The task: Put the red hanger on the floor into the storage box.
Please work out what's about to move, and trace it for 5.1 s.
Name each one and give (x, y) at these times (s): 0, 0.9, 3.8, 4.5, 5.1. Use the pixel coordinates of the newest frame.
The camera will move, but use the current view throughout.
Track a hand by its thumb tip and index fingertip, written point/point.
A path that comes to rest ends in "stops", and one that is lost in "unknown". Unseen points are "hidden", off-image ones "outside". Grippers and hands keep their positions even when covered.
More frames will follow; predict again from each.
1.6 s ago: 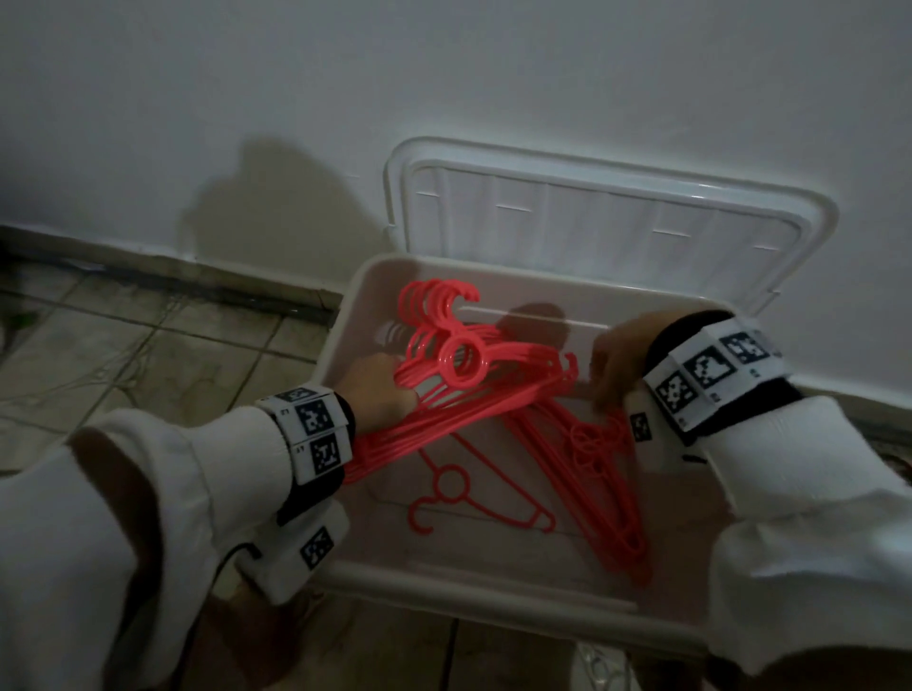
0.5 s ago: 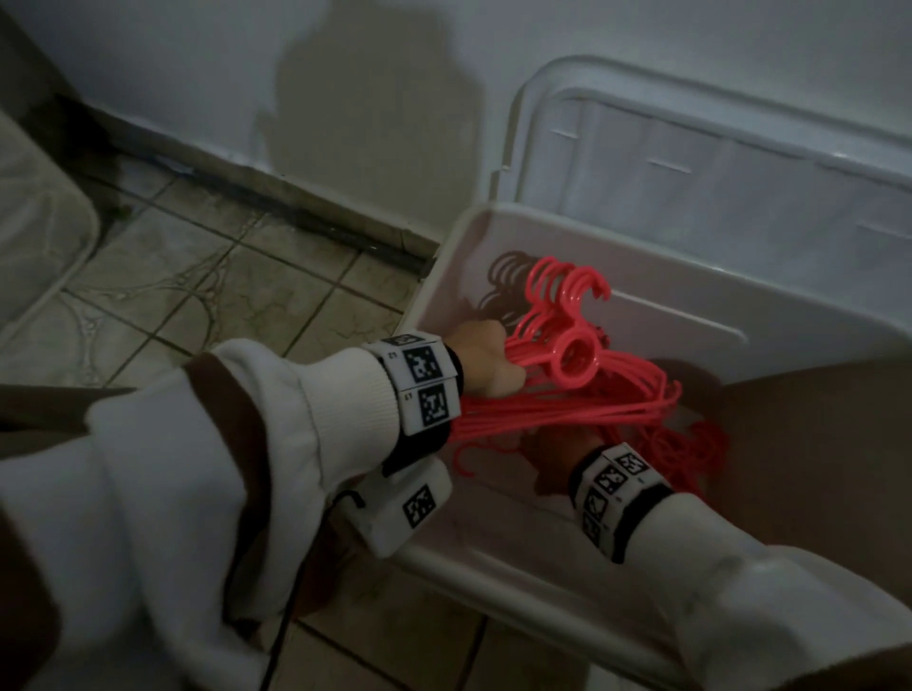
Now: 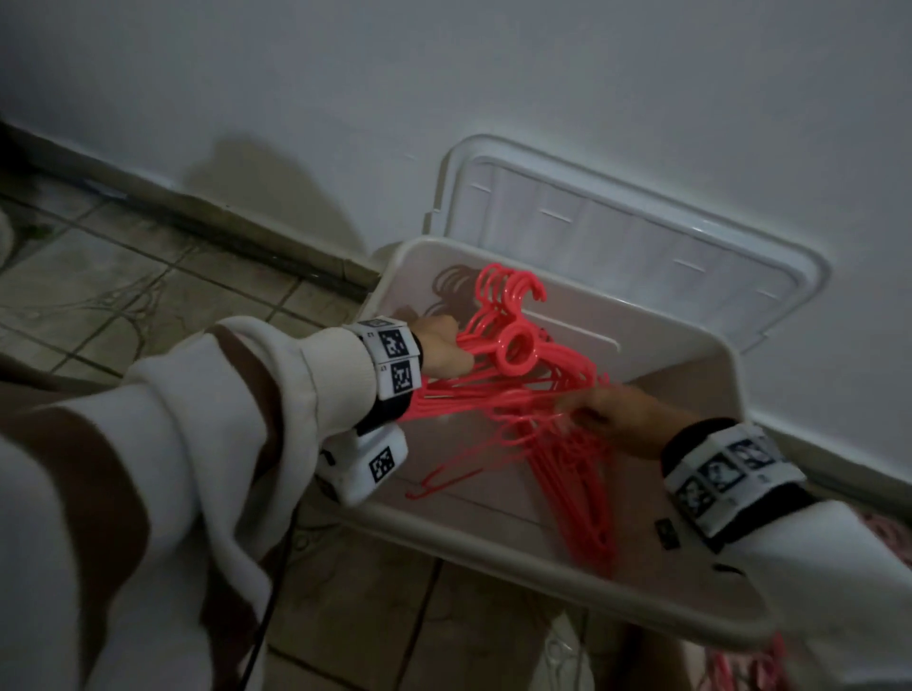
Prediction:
stack of red hangers: (506, 368) (520, 371) (440, 474) (438, 488) (449, 476)
red hanger: (506, 445) (517, 415) hidden hidden hidden
left hand: (467, 364)/(454, 360) (516, 376)/(498, 376) (468, 392)/(473, 393) (459, 459)/(467, 457) (476, 430)/(488, 426)
right hand: (570, 415)/(549, 420) (558, 383)/(571, 340) (479, 454)/(478, 451) (503, 445)/(510, 418) (519, 442)/(516, 411)

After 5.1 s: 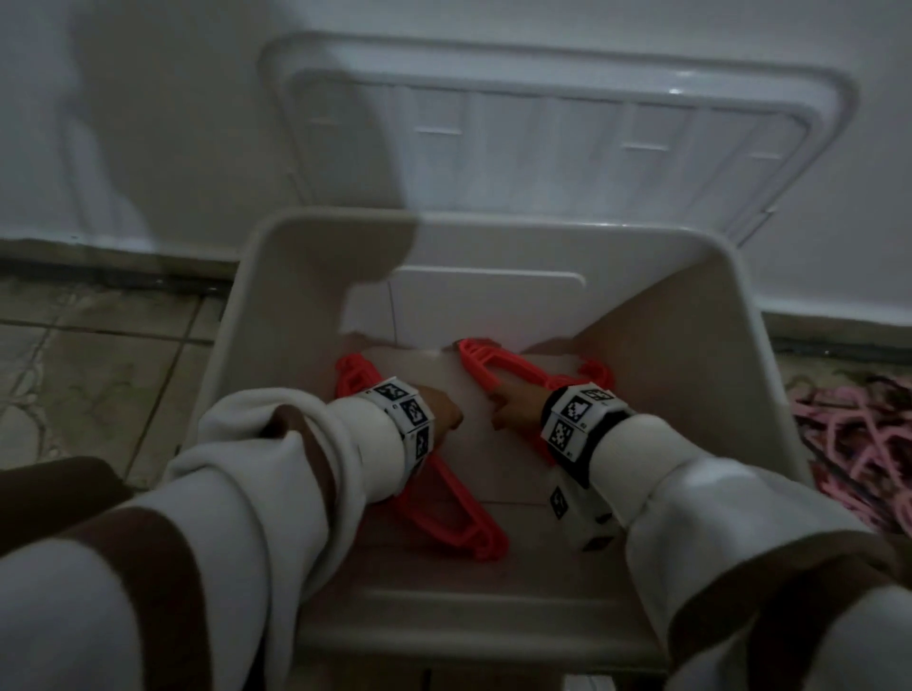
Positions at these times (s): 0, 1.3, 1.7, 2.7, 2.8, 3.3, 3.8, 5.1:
stack of red hangers: (425, 482) hidden (455, 485) stops
left hand: (436, 427)/(454, 413) outside (822, 538)/(897, 558) (899, 595)/(880, 603) (867, 603)/(850, 590) outside (838, 577)/(825, 544) unknown
right hand: (492, 424)/(485, 383) outside (864, 690)/outside outside/(904, 673) outside/(901, 679) outside/(907, 680) outside outside

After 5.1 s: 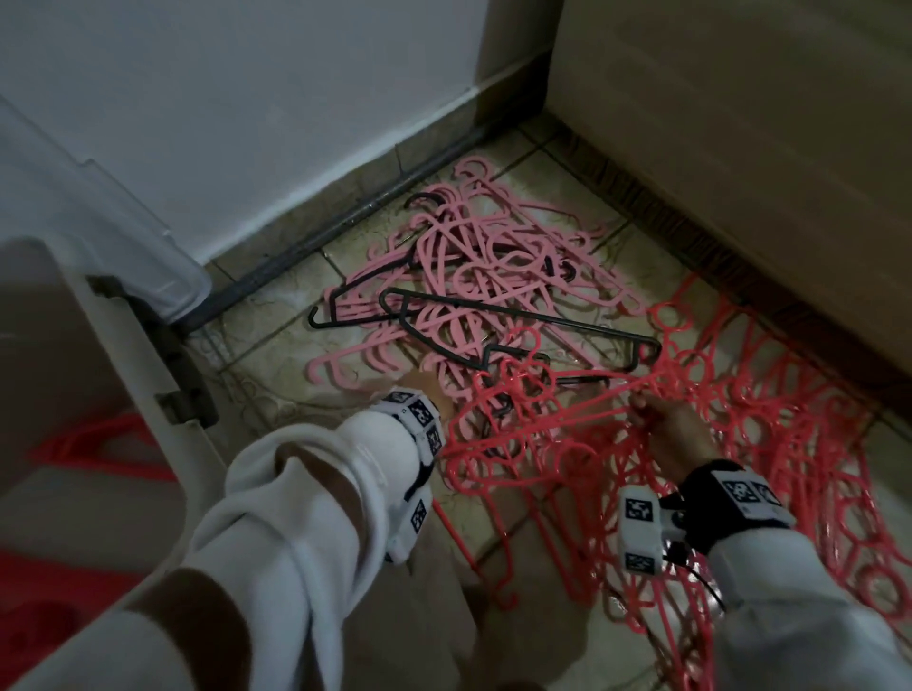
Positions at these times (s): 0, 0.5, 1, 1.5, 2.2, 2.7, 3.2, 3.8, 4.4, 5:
tangled bunch of red hangers: (539, 435) (560, 453) (571, 469) (570, 472) (599, 466) (621, 506) (574, 511) (582, 516) (583, 522) (607, 450)
black hanger: (516, 335) (516, 335) (516, 335) (516, 335) (516, 335) (516, 335) (510, 370) (328, 476) stops
right hand: (640, 392)/(643, 393) (644, 426)/(668, 445) (604, 450)/(622, 459) (556, 476)/(552, 475) (589, 450)/(585, 452) (663, 418)/(670, 428) (631, 373)/(619, 387) (613, 383)/(604, 407) (608, 414)/(604, 424) (660, 336)/(655, 347)

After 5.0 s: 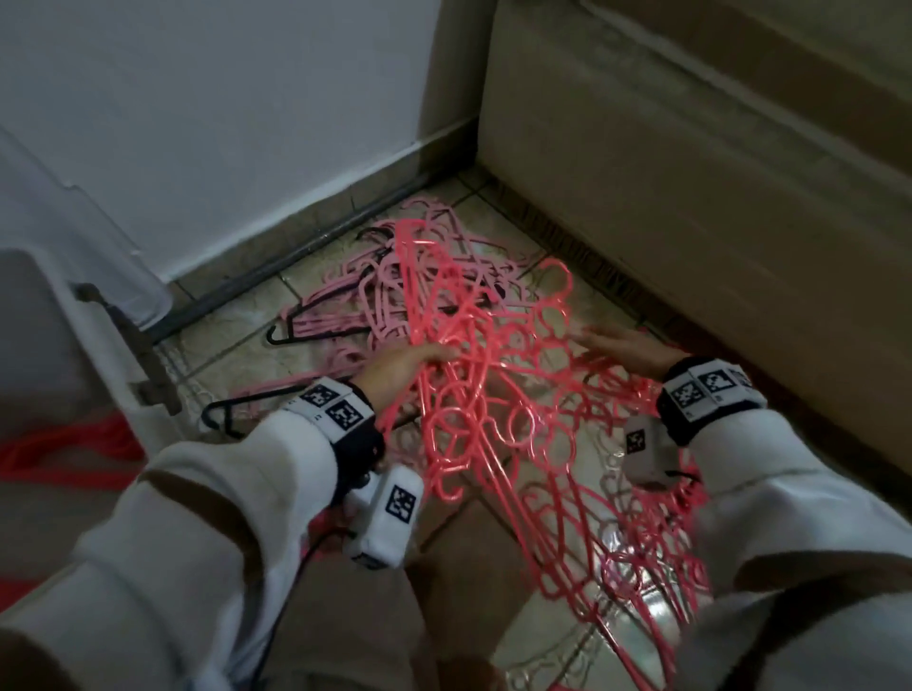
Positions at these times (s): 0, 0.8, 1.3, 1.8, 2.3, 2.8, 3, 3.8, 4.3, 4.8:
tangled bunch of red hangers: (487, 378) outside hidden hidden hidden outside outside outside outside outside
left hand: (467, 350)/(462, 370) outside unknown
right hand: (555, 329)/(561, 344) (198, 28)/(297, 48) unknown

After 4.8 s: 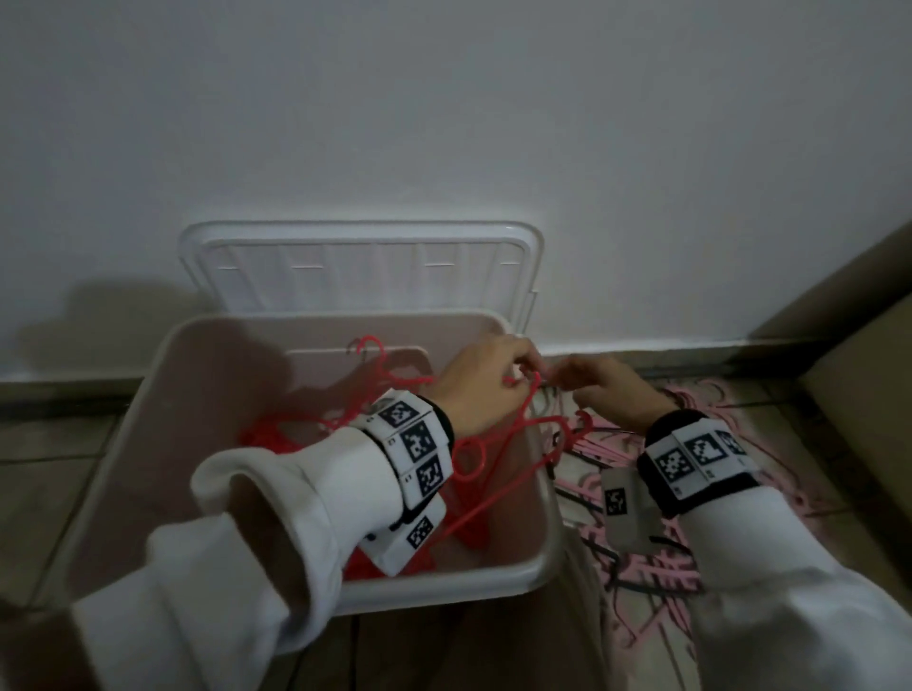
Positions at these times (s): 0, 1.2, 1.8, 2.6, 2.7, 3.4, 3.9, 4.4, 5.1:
tangled bunch of red hangers: (442, 477) (456, 472) (456, 471) (413, 414) (410, 409) (380, 457) (388, 474) stops
pink hanger: (577, 449) (626, 494) (644, 472) hidden hidden hidden hidden hidden hidden
left hand: (522, 377)/(544, 369) (548, 435)/(554, 405) (558, 441)/(555, 406) (502, 410)/(484, 344) (507, 403)/(500, 370) (339, 386)/(343, 393) (277, 405)/(288, 399) (300, 404)/(306, 399) (397, 421)/(408, 392)
right hand: (577, 398)/(549, 380) (546, 432)/(547, 421) (598, 399)/(599, 388) (509, 379)/(515, 358) (500, 380)/(507, 346) (393, 401)/(389, 394) (424, 408)/(426, 396) (415, 369)/(437, 337) (391, 377)/(414, 381)

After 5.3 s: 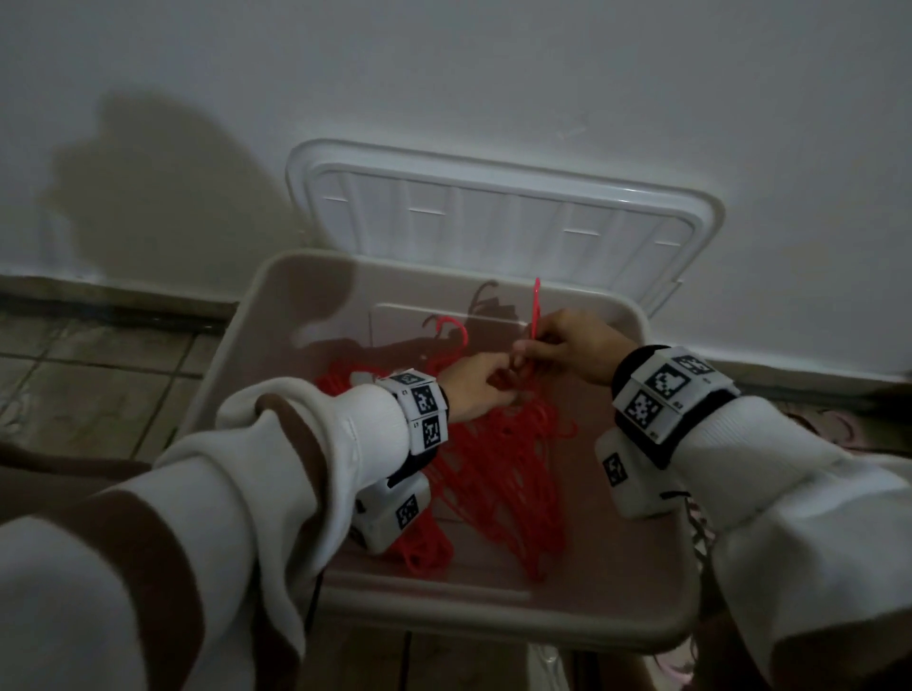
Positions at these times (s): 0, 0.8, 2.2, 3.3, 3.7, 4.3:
red hanger: (533, 370) (540, 388) (610, 366) (652, 295) (690, 234) (485, 328)
red hanger: hidden hidden (476, 445) (498, 405) (479, 357) (457, 293)
left hand: (526, 397)/(520, 383) (533, 415)/(536, 397) (427, 366)/(442, 379) (404, 329)/(428, 327) (374, 366)/(405, 350) (418, 356)/(418, 373)
right hand: (512, 343)/(523, 356) (551, 327)/(545, 333) (677, 278)/(663, 244) (762, 217)/(762, 168) (832, 205)/(853, 176) (556, 339)/(558, 310)

